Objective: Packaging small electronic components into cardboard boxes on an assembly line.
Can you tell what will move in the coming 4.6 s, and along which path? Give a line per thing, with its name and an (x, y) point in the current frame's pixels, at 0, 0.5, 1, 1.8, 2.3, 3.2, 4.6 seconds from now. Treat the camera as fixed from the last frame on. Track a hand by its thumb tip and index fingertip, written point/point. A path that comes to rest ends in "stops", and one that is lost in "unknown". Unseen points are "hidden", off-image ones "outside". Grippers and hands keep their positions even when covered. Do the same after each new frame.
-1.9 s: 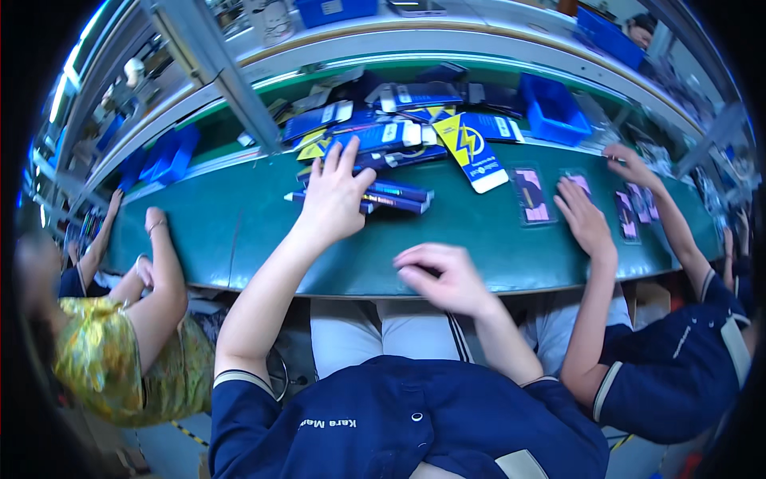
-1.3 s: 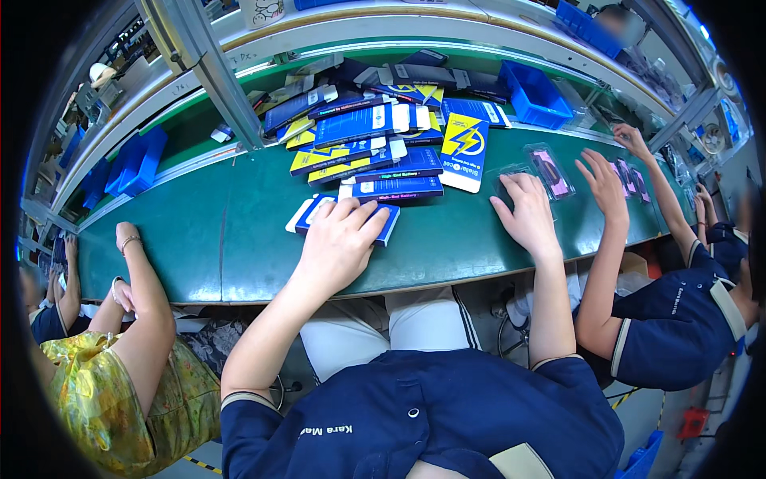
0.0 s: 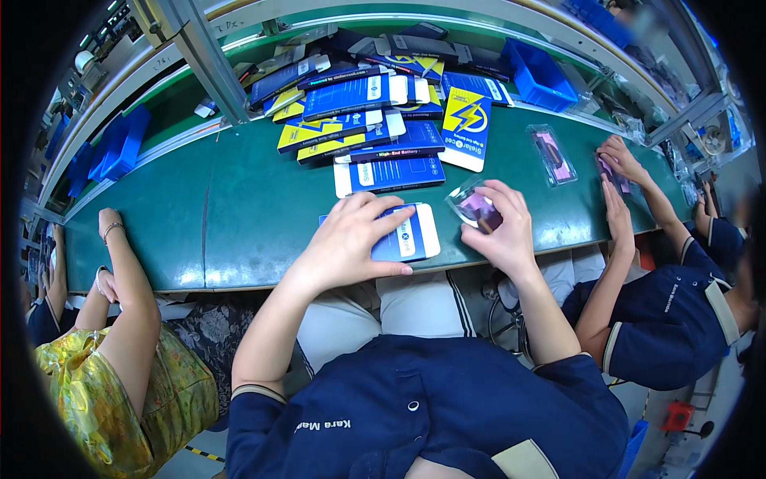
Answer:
blue and yellow cardboard box: (389, 234) (392, 205) (348, 220) (230, 235) stops
blue and yellow cardboard box: (389, 175) (389, 175) (389, 175) (359, 204) (380, 218) (402, 242) (265, 199)
clear blister pack with pink and black component: (552, 154) (552, 154) (552, 154) (552, 154) (501, 184) (446, 239) hidden
left hand: (404, 274)/(410, 216) (406, 246)/(376, 173) (328, 201)/(310, 204) (313, 231)/(280, 208) (402, 261)/(383, 214) (400, 275)/(400, 214) (305, 232)/(246, 180)
right hand: (467, 235)/(471, 197) (431, 200)/(415, 162) (366, 219)/(370, 196) (389, 254)/(397, 216) (491, 202)/(491, 172) (452, 260)/(448, 231) (317, 195)/(317, 142)

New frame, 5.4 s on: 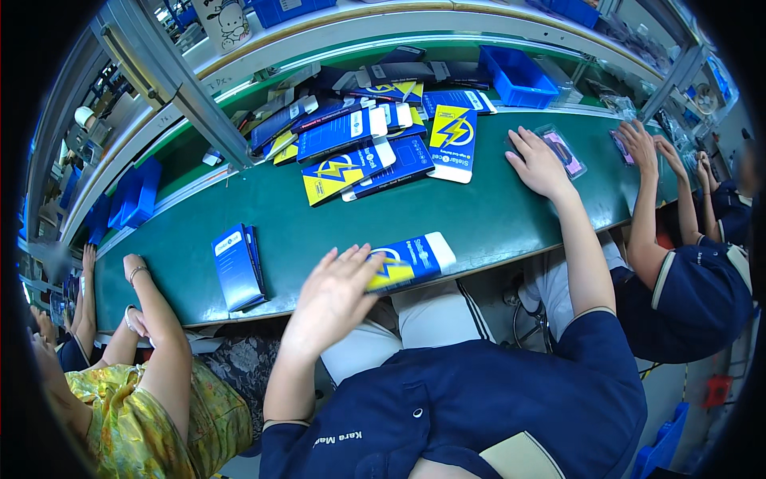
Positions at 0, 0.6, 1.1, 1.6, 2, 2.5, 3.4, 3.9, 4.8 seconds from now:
blue and yellow cardboard box: (405, 262) (382, 255) (390, 257) (395, 251) (318, 243) (335, 242) (244, 263) stops
blue and yellow cardboard box: (347, 170) (347, 170) (347, 170) (347, 170) (347, 170) (347, 170) (394, 256) (397, 250) (372, 217)
clear blister pack with pink and black component: (533, 153) (478, 210) (456, 216) hidden hidden hidden hidden hidden hidden
clear blister pack with pink and black component: (563, 152) (563, 152) (563, 152) (563, 152) (563, 152) (563, 152) (496, 183) (481, 216) hidden
left hand: (379, 295)/(379, 257) (402, 281)/(387, 229) (405, 284)/(389, 225) (412, 274)/(391, 211) (345, 229)/(313, 221) (357, 245)/(318, 218) (380, 281)/(367, 253) (413, 278)/(404, 218) (417, 240)/(340, 191)
right hand: (511, 152)/(514, 132) (479, 227)/(477, 197) (454, 234)/(449, 202) (410, 213)/(398, 180) (363, 234)/(355, 222) (361, 245)/(373, 218) (479, 188)/(482, 160) (476, 234)/(471, 204) (405, 210)/(376, 193)

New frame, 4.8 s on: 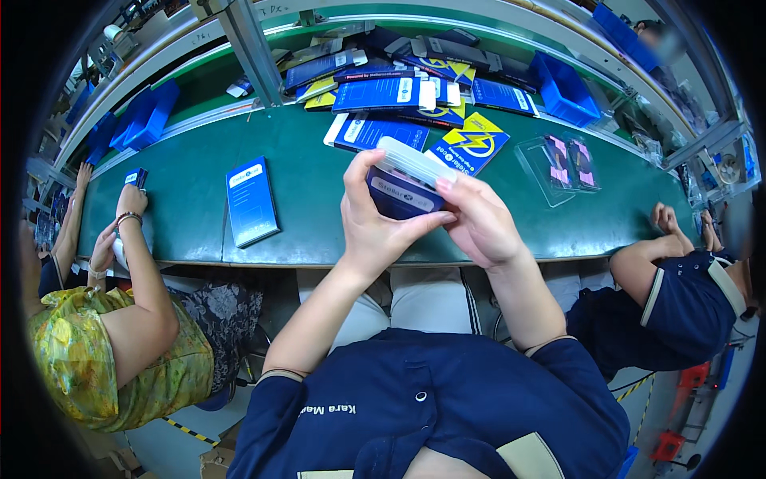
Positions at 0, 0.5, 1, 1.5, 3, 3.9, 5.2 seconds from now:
blue and yellow cardboard box: (405, 182) (384, 198) (386, 195) (250, 185) (143, 195) stops
blue and yellow cardboard box: (469, 146) (469, 146) (469, 146) (477, 164) (473, 233) (456, 243) (403, 203)
clear blister pack with pink and black component: (557, 160) (557, 160) (557, 160) (557, 160) (540, 152) (526, 163) hidden
left hand: (443, 217)/(382, 146) (371, 186)/(338, 170) (378, 197)/(363, 185) (272, 202)/(230, 183) (439, 279)/(459, 236) (439, 250)/(431, 226) (449, 228)/(371, 161)
right hand: (446, 182)/(417, 158) (395, 210)/(396, 172) (396, 208)/(420, 192) (448, 203)/(464, 159) (525, 158)/(542, 128) (526, 165)/(527, 147) (457, 206)/(417, 174)

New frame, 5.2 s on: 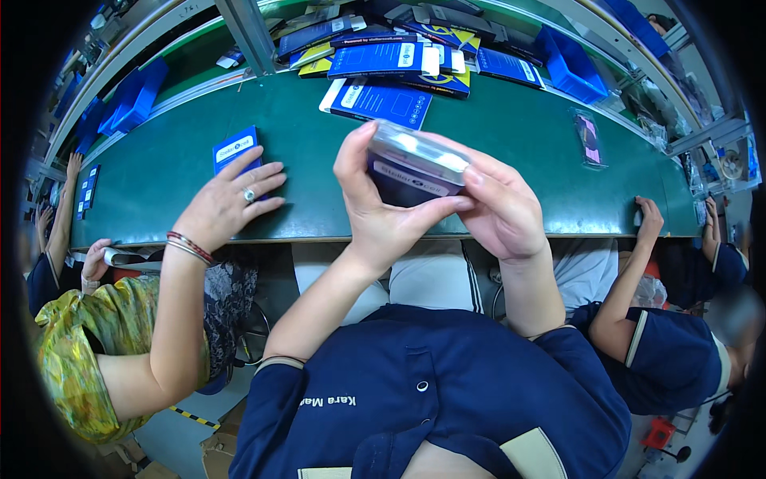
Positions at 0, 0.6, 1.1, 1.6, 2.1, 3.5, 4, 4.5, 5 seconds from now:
blue and yellow cardboard box: (413, 168) (421, 179) (347, 169) (246, 176) stops
blue and yellow cardboard box: (377, 103) (377, 103) (377, 103) (413, 208) (428, 191) (428, 138) (412, 171) (409, 166) (279, 139)
clear blister pack with pink and black component: (588, 138) (588, 138) (588, 138) (568, 146) (544, 155) hidden hidden hidden hidden
left hand: (459, 198)/(375, 123) (406, 147)/(383, 143) (376, 200)/(327, 147) (418, 215)/(375, 155) (429, 217)/(438, 164) (457, 196)/(410, 113) (403, 151)/(373, 137) (403, 144)/(393, 138) (312, 174)/(258, 133)
right hand: (471, 174)/(426, 139) (435, 171)/(457, 143) (387, 145)/(394, 116) (566, 99)/(573, 86) (525, 173)/(533, 140) (479, 166)/(458, 124) (424, 168)/(424, 159) (436, 155)/(456, 139) (405, 177)/(406, 147)

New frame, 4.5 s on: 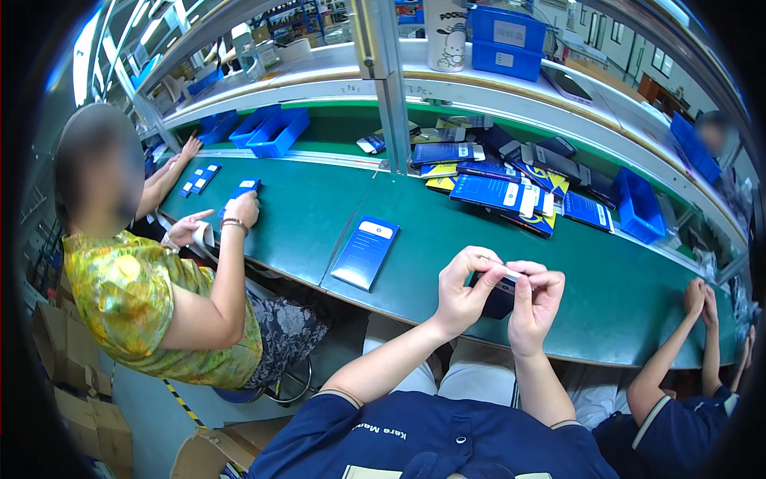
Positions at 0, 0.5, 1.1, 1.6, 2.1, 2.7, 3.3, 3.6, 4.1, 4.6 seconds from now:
blue and yellow cardboard box: (365, 253) (365, 253) (298, 228) (327, 217) stops
blue and yellow cardboard box: (500, 287) (410, 236) (303, 217) (313, 212) stops
blue and yellow cardboard box: (438, 171) (438, 171) (438, 171) (438, 171) (445, 164) (543, 284) (541, 293) stops
left hand: (498, 270)/(493, 264) (420, 270)/(391, 223) (356, 197)/(324, 177) (428, 187)/(431, 163) (431, 173)/(432, 162) (492, 294)/(505, 281) (507, 328)/(491, 269) (506, 332)/(498, 273) (494, 302)/(489, 279) (493, 304)/(488, 291)
right hand: (519, 283)/(535, 274) (490, 294)/(497, 271) (476, 307)/(477, 295) (476, 311)/(478, 300) (479, 307)/(480, 298) (544, 307)/(522, 261) (527, 318)/(524, 264) (527, 322)/(529, 266) (531, 324)/(522, 267) (529, 328)/(521, 269)

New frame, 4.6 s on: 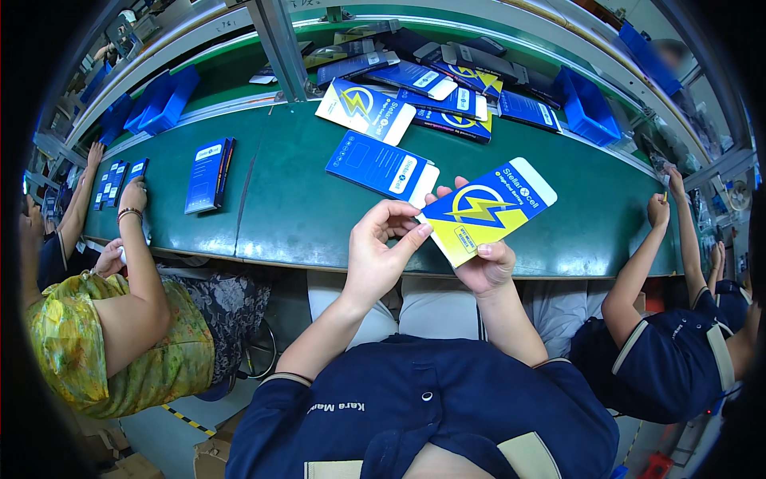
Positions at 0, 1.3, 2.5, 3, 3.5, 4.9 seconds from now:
blue and yellow cardboard box: (487, 210) (479, 215) (496, 184) (473, 159) (459, 177) (459, 177)
left hand: (428, 228)/(419, 213) (438, 228)/(434, 193) (405, 206)/(420, 188) (400, 207)/(418, 194) (397, 208)/(416, 199) (411, 204)/(423, 199)
right hand: (479, 252)/(456, 180) (501, 233)/(464, 188) (509, 198)/(471, 181) (467, 197)/(448, 176) (467, 205)/(451, 201) (488, 199)/(471, 185)

